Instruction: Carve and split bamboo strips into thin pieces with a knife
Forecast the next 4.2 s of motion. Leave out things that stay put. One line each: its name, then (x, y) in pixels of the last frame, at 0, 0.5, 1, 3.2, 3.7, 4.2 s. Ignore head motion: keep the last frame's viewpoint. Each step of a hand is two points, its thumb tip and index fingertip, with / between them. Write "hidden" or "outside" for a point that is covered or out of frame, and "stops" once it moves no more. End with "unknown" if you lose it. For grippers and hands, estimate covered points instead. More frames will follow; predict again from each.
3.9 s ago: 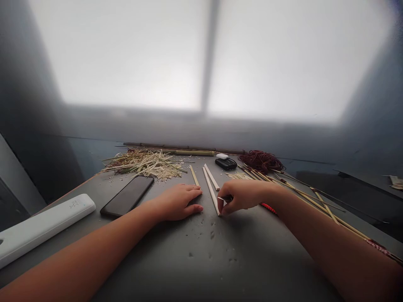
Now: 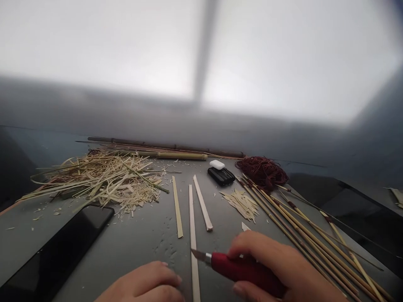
carving knife with dark red handle: (238, 268) (244, 266) (253, 262) hidden (243, 280) hidden

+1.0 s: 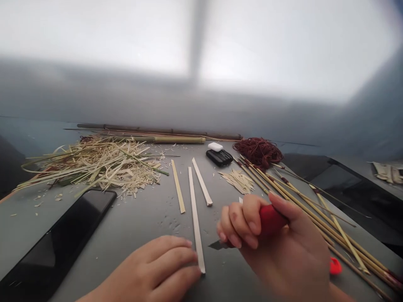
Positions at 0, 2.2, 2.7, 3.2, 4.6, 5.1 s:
carving knife with dark red handle: (255, 226) hidden (242, 243) hidden (241, 241) (249, 258)
left hand: outside/(199, 276) (186, 286)/(203, 274) (188, 278)/(202, 269) (187, 289)/(202, 271) (186, 275)/(203, 260) (186, 279)/(202, 260)

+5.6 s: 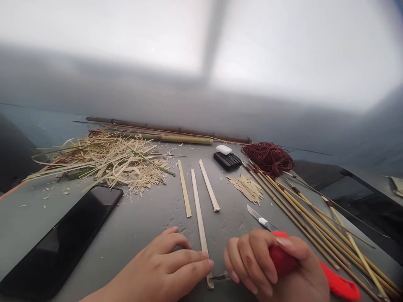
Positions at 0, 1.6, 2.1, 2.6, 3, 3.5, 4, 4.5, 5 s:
long pale bamboo strip: (201, 226) (202, 226) (201, 226) (201, 226) (204, 230) (212, 221) (203, 212) (197, 206) (197, 207)
carving knife with dark red handle: (259, 264) hidden hidden (265, 296) (272, 264) (290, 273) (266, 293) (262, 286) (260, 281)
left hand: (195, 297)/(212, 268) outside/(212, 273) (199, 295)/(210, 271) outside/(213, 274) (193, 260)/(201, 246) (233, 224)/(213, 224) (213, 230)/(206, 226) (209, 216)/(205, 214) (211, 218)/(206, 214)

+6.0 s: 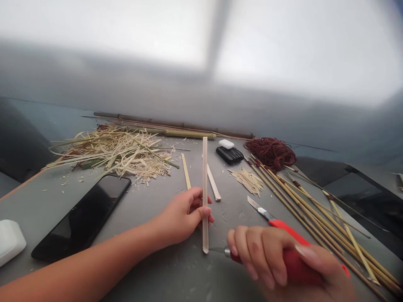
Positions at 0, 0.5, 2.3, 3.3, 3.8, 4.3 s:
long pale bamboo strip: (205, 195) (203, 195) (204, 195) (205, 191) (198, 198) (204, 204)
carving knife with dark red handle: (264, 260) (260, 258) (244, 264) hidden (231, 260) hidden
left hand: (212, 208)/(211, 206) (217, 210)/(207, 208) (209, 209)/(207, 209) (206, 214)/(210, 218) (205, 208)/(203, 194) (205, 210)/(207, 203)
right hand: (310, 253)/(296, 290) (292, 247)/(286, 285) (271, 274)/outside unknown

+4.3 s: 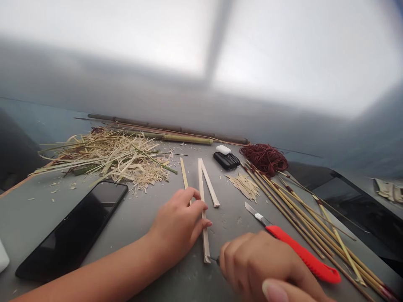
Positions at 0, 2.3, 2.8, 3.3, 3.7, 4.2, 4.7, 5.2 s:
long pale bamboo strip: (203, 211) (180, 215) (197, 180) (183, 183) (184, 189) (184, 193) stops
carving knife with dark red handle: hidden (233, 237) (225, 253) (229, 251) (234, 250) (239, 238) (240, 254) (238, 252)
left hand: (204, 217)/(206, 210) (216, 244)/(228, 249) (202, 188)/(201, 185) (188, 160)/(179, 187) (211, 175)/(182, 193) (207, 178)/(182, 192) (205, 177)/(181, 191) (204, 176)/(181, 190)

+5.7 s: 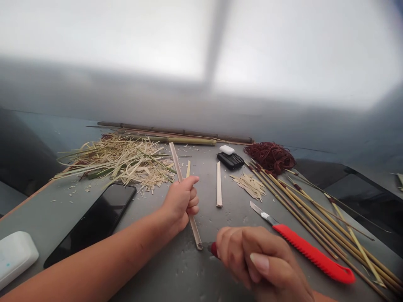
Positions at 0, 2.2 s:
long pale bamboo strip: (185, 196) (190, 185)
carving knife with dark red handle: (234, 253) (246, 238)
left hand: (202, 178)/(186, 188) (197, 170)/(196, 164)
right hand: (254, 271)/(265, 288) (250, 232)/(258, 257)

